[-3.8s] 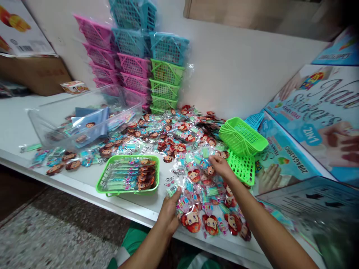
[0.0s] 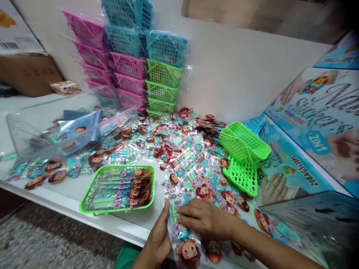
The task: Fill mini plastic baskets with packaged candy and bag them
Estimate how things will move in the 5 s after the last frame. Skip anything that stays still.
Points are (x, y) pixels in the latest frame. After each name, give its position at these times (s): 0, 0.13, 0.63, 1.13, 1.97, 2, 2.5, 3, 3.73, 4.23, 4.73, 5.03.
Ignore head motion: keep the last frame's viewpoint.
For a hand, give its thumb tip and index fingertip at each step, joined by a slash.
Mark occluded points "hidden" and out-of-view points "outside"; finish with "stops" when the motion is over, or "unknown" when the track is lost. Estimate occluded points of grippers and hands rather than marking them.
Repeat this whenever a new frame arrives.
bunch of cartoon candy packets: (184, 233) (184, 236) (178, 234) (176, 234) (179, 230) (180, 232) (174, 235) (180, 249) outside outside outside outside
left hand: (175, 203)/(184, 203) (177, 206)/(184, 204) (176, 211)/(180, 207) (176, 213)/(180, 209) (168, 204)/(178, 202) (170, 205)/(177, 202) (174, 212)/(175, 203) (172, 216)/(181, 212) outside/(178, 251) outside/(147, 259) outside/(126, 256) outside/(138, 249)
right hand: (189, 228)/(178, 225) (189, 219)/(176, 218) (190, 173)/(184, 174) (188, 201)/(176, 199) (182, 222)/(184, 225) (183, 221)/(183, 223) (182, 161)/(175, 157) (189, 237)/(181, 238) (175, 257)/(183, 226) (156, 237)/(161, 209) (138, 201)/(142, 175) (137, 260)/(151, 218)

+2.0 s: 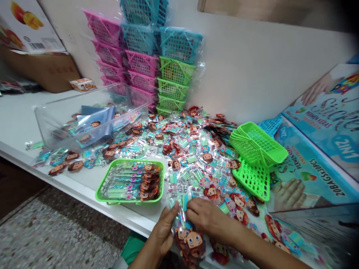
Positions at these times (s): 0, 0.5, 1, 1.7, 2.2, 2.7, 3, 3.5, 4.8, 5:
bunch of cartoon candy packets: (188, 228) (182, 230) (188, 245) outside outside outside outside outside (126, 174) (120, 178)
green plastic basket: (131, 182) (131, 182) (131, 182) (131, 182) (131, 182) (131, 182) (131, 182) (131, 182) (137, 190) (135, 191)
left hand: (179, 201)/(186, 199) (183, 208)/(183, 199) (181, 211)/(189, 209) (183, 268)/(186, 246) outside/(156, 250) (133, 258)/(137, 244) outside/(149, 239) outside (125, 193)/(123, 168) (121, 193)/(112, 165)
right hand: (191, 217)/(191, 220) (191, 159)/(184, 155) (198, 234)/(189, 234) (184, 251)/(191, 223) (166, 229)/(171, 204) (149, 194)/(154, 169) (148, 248)/(161, 211) outside/(142, 238) (134, 173)/(125, 148) (133, 170)/(119, 153)

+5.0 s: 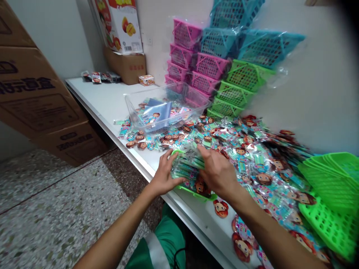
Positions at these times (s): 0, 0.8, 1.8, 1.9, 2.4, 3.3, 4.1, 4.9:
bunch of cartoon candy packets: (190, 167) (181, 165) (187, 164) (190, 159) (195, 174) (191, 174) (192, 174) (195, 175)
left hand: (186, 179)/(180, 153) (181, 179)/(172, 153) (183, 172)/(186, 161) (187, 175)/(193, 162) (192, 177)/(196, 165) (191, 177)/(195, 161) (192, 181)/(196, 162) (190, 185)/(196, 163)
right hand: (203, 164)/(196, 146) (191, 171)/(185, 159) (186, 177)/(189, 165) (188, 178)/(189, 165) (195, 152)/(194, 142) (193, 169)/(190, 161) (192, 181)/(193, 159) (206, 189)/(198, 162)

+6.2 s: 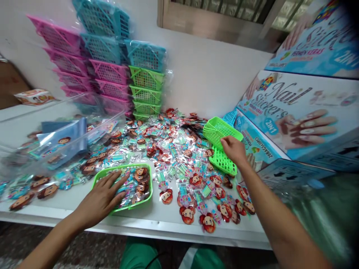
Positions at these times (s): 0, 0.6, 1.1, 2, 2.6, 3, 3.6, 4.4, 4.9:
green perforated lid: (223, 161) (223, 161) (210, 162) (179, 163) stops
left hand: (123, 195)/(128, 175) (124, 195)/(129, 176) (123, 196)/(128, 177) (121, 200)/(126, 178) (122, 195)/(132, 178) (123, 195)/(132, 180) stops
right hand: (220, 141)/(220, 141) (239, 154)/(238, 149) unknown

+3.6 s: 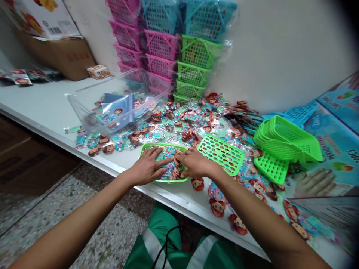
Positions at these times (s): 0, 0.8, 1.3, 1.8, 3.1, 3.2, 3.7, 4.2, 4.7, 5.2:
bunch of cartoon candy packets: (169, 163) (170, 161) (170, 162) (167, 162) (162, 157) (161, 157) hidden hidden hidden hidden
green plastic basket: (164, 164) (164, 164) (164, 164) (164, 164) (164, 164) (164, 164) (164, 164) (164, 164) (164, 164) (155, 173)
green perforated lid: (221, 155) (221, 155) (221, 155) (221, 155) (182, 160) (180, 155) (162, 156) (161, 161) (163, 161) (161, 165)
left hand: (166, 170)/(174, 159) (166, 170)/(174, 159) (166, 170)/(174, 159) (166, 170)/(173, 159) (165, 169)/(170, 162) (166, 169)/(170, 163) (164, 174)/(170, 170) unknown
right hand: (179, 174)/(175, 162) (184, 180)/(174, 185) (196, 167)/(186, 164) (172, 177)/(169, 147) (188, 143)/(184, 144) (186, 142)/(181, 142) (173, 140)/(168, 139) (163, 145)/(165, 139) (166, 144)/(167, 141) (164, 147)/(168, 146)

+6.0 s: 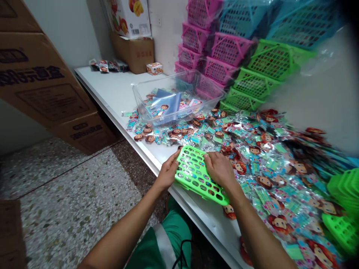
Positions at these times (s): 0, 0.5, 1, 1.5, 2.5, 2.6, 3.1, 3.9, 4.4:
green plastic basket: (199, 183) (200, 180) (204, 180) (202, 179) (200, 182) (202, 184) (210, 188) (219, 188) (232, 195)
green perforated lid: (201, 176) (201, 175) (203, 174) (199, 174) (200, 175) (201, 176) (204, 176) (207, 176) (212, 178)
left hand: (180, 161)/(182, 150) (184, 161)/(185, 148) (188, 155)/(189, 145) (187, 143)/(187, 149) (189, 146)/(193, 145) (188, 147)/(193, 146) (199, 155)/(201, 155) (208, 169)/(214, 159) (212, 206)/(226, 177)
right hand: (206, 155)/(207, 158) (208, 152)/(210, 157) (208, 152)/(208, 158) (207, 152)/(208, 158) (204, 158)/(205, 154) (204, 158)/(205, 155) (210, 155)/(209, 147) (233, 159)/(233, 172) (231, 158)/(227, 169)

